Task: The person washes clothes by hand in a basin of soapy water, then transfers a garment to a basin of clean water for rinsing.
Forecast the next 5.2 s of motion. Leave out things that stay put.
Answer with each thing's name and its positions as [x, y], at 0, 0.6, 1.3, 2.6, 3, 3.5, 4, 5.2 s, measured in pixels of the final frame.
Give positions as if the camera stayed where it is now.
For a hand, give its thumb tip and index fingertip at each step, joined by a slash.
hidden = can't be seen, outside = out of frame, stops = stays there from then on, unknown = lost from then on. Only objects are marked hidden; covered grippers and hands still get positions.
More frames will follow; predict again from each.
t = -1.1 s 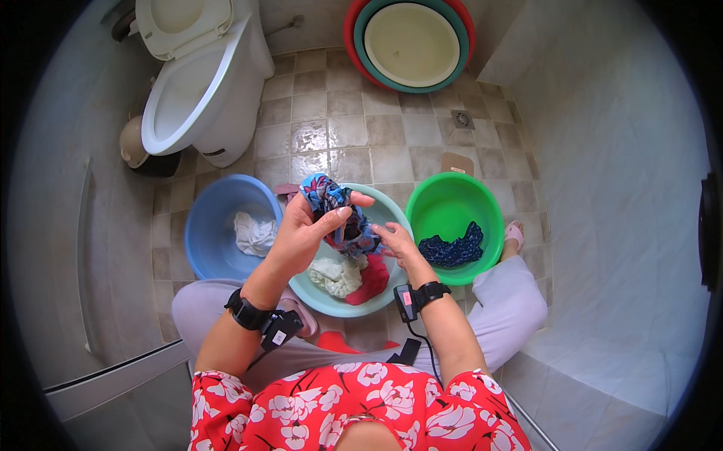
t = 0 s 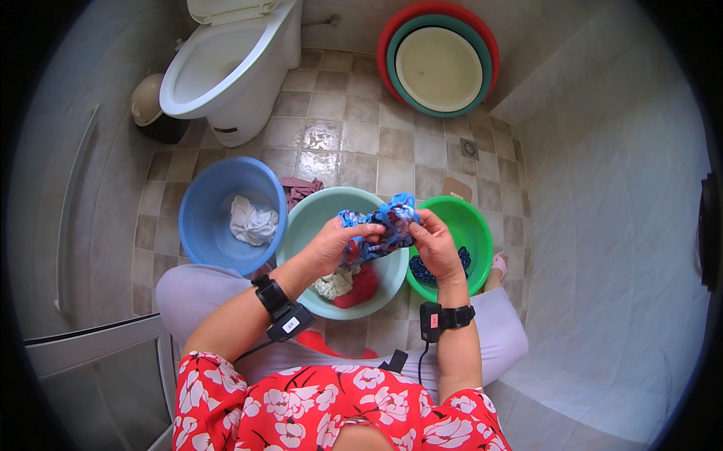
blue floral patterned garment: [380, 228] [365, 227] [374, 233] [368, 230] [366, 229] [360, 220] [353, 218] [367, 227]
left hand: [375, 224]/[379, 226] [362, 216]/[370, 213] [354, 223]/[357, 212] [355, 217]/[359, 207] [360, 233]/[356, 208] [373, 242]/[365, 205] [359, 225]/[356, 202] [371, 228]/[376, 219]
right hand: [412, 224]/[406, 215] [394, 221]/[392, 211] [435, 215]/[433, 207] [427, 210]/[424, 208] [431, 211]/[431, 198] [414, 210]/[415, 181] [397, 211]/[388, 208] [380, 220]/[379, 201]

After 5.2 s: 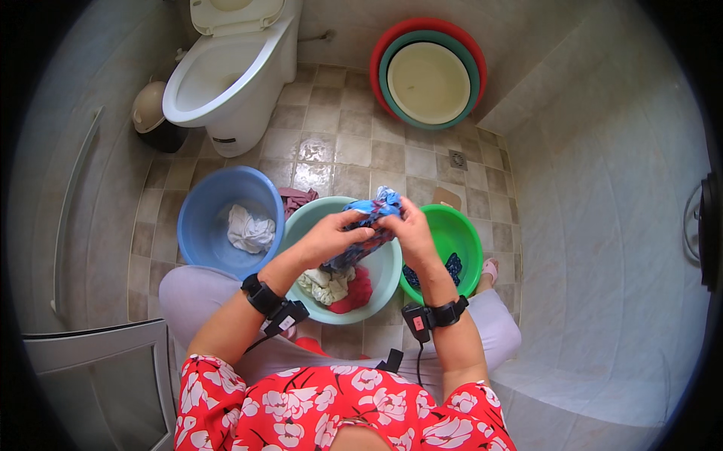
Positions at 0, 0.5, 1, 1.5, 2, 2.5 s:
blue floral patterned garment: [366, 229] [381, 193] [365, 215] [334, 242] [330, 252] [330, 241]
left hand: [370, 229]/[374, 223] [344, 207]/[352, 194] [334, 215]/[344, 210] [329, 273]/[338, 243] [328, 270]/[333, 252] [350, 256]/[349, 230]
right hand: [378, 222]/[377, 205] [405, 183]/[407, 151] [389, 198]/[382, 191] [352, 262]/[349, 252] [349, 270]/[346, 262] [353, 247]/[349, 240]

